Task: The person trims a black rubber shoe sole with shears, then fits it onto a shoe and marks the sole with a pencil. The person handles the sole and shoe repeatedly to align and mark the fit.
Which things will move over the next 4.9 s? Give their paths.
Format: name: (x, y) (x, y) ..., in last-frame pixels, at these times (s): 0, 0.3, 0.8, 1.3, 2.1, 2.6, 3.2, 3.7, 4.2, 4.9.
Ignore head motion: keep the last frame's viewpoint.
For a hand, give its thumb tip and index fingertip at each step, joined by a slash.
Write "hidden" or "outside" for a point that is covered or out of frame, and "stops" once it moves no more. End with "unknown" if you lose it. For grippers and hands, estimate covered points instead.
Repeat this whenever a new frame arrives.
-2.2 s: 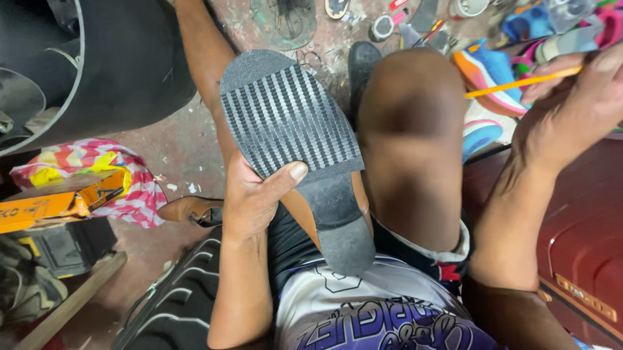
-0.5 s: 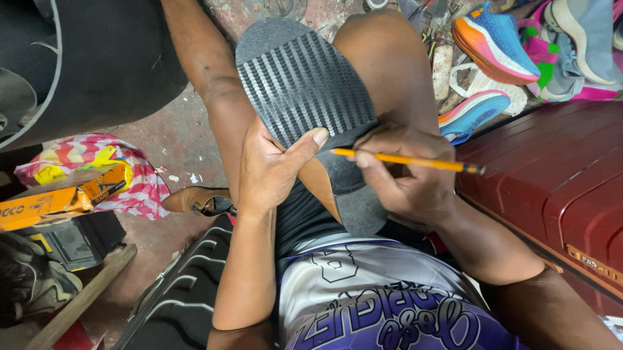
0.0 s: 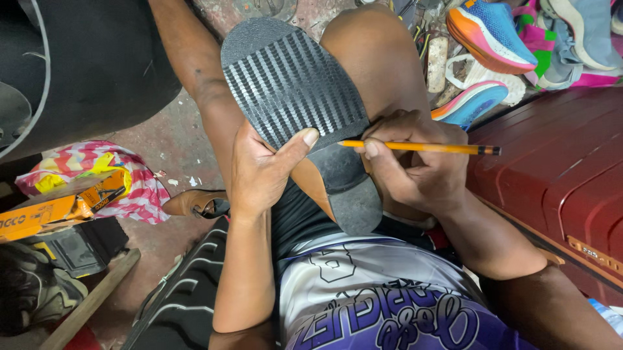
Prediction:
yellow pencil: (421, 147) (402, 155) (451, 129) (453, 94) (478, 42) (491, 38) (503, 33) (537, 48) (490, 70) (255, 212)
black ribbed rubber half sole: (290, 86) (291, 84) (282, 86) (296, 88) (387, 31) (407, 26) (421, 25) (458, 33) (386, 61) (217, 161)
tan leather shoe with dark sole: (325, 154) (328, 157) (326, 149) (338, 155) (330, 138) (320, 139) (305, 139) (298, 131) (314, 136) (299, 132)
left hand: (314, 133)/(301, 110) (317, 141)/(295, 84) (311, 134)/(306, 114) (321, 141)/(297, 82) (315, 129)/(311, 93) (284, 121)/(291, 93) (259, 120)/(279, 95) (255, 116)/(274, 91) (270, 122)/(289, 95) (262, 136)/(274, 116)
right hand: (370, 140)/(371, 140) (353, 154)/(357, 152) (401, 123)/(410, 122) (421, 104)/(413, 91) (438, 52)/(453, 47) (461, 37)/(459, 53) (481, 30)/(476, 43) (494, 51)/(509, 55) (415, 103)/(446, 97) (253, 250)/(241, 208)

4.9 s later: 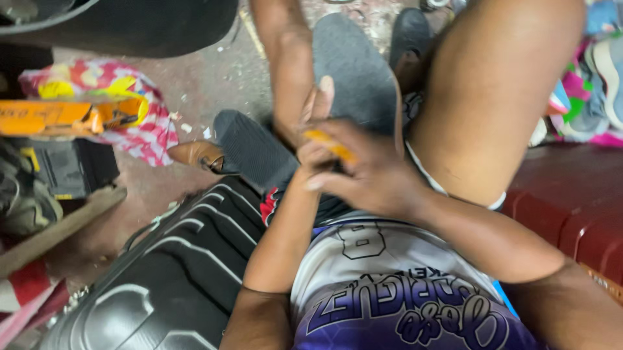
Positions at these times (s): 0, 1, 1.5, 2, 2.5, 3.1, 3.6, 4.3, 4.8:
yellow pencil: (329, 145) (401, 90) (402, 104) (367, 81) (376, 64) (463, 62) (360, 96) (393, 80) (325, 74)
tan leather shoe with dark sole: (358, 97) (343, 90) (381, 122) (346, 93) (344, 76) (386, 37) (307, 84) (303, 115) (302, 119)
tan leather shoe with dark sole: (204, 157) (204, 157) (202, 156) (210, 143) (209, 115) (282, 77) (275, 138) (354, 118) hidden
left hand: (325, 89)/(335, 77) (214, 104)/(216, 115) (235, 141)/(211, 163) (211, 126)/(214, 121) (185, 141)/(205, 127) (237, 79)/(252, 78) (265, 120)/(243, 98) (287, 92)/(291, 64) (285, 95)/(296, 71)
right hand: (315, 183)/(315, 138) (370, 121)/(381, 101) (385, 127)/(397, 108) (351, 105)/(353, 92) (357, 92)/(365, 83) (415, 100)/(426, 65) (334, 131)/(333, 104) (385, 69)/(363, 98) (295, 94)/(298, 98)

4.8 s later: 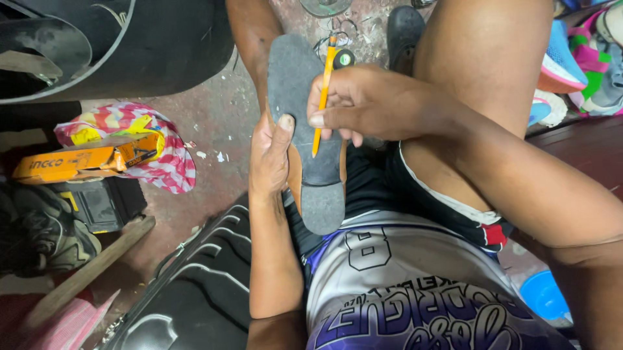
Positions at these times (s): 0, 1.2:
left hand: (287, 118)/(297, 92) (306, 138)/(298, 99)
right hand: (295, 121)/(299, 122) (347, 128)/(321, 123)

